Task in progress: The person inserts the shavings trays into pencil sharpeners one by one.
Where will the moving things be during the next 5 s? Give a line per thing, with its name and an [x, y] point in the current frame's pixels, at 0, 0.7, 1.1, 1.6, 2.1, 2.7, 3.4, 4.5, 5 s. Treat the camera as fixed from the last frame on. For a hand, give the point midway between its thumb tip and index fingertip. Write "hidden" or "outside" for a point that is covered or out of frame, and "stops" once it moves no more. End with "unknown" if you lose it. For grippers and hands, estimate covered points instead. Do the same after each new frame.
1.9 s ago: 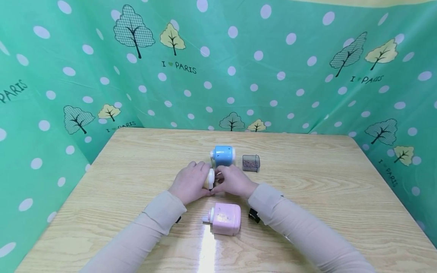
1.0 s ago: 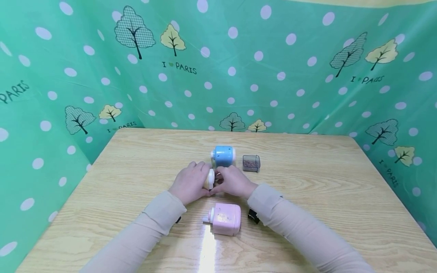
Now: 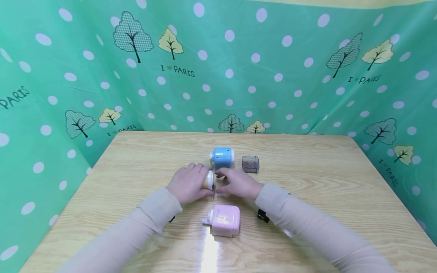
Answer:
left hand: [209, 182] [212, 178] [215, 172] [215, 162] [216, 158] [219, 157] [221, 160] stops
right hand: [212, 184] [223, 174] [228, 170] [237, 163] [244, 162] [250, 163] stops

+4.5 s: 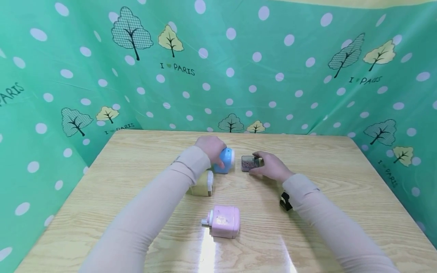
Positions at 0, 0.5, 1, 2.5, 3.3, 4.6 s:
smoky gray transparent shavings tray: [250, 163] [251, 163] [248, 165] [238, 166] stops
right hand: [249, 163] [251, 163] [248, 164] [238, 166] stops

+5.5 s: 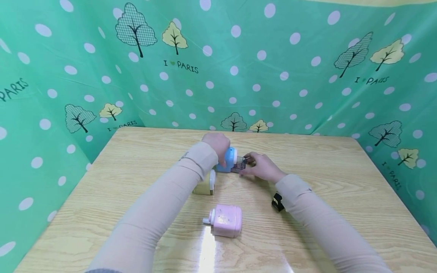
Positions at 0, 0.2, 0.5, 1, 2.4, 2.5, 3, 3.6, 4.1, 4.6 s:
right hand: [240, 165] [240, 166] [239, 165] [238, 165] [235, 166] [235, 166] [231, 165] stops

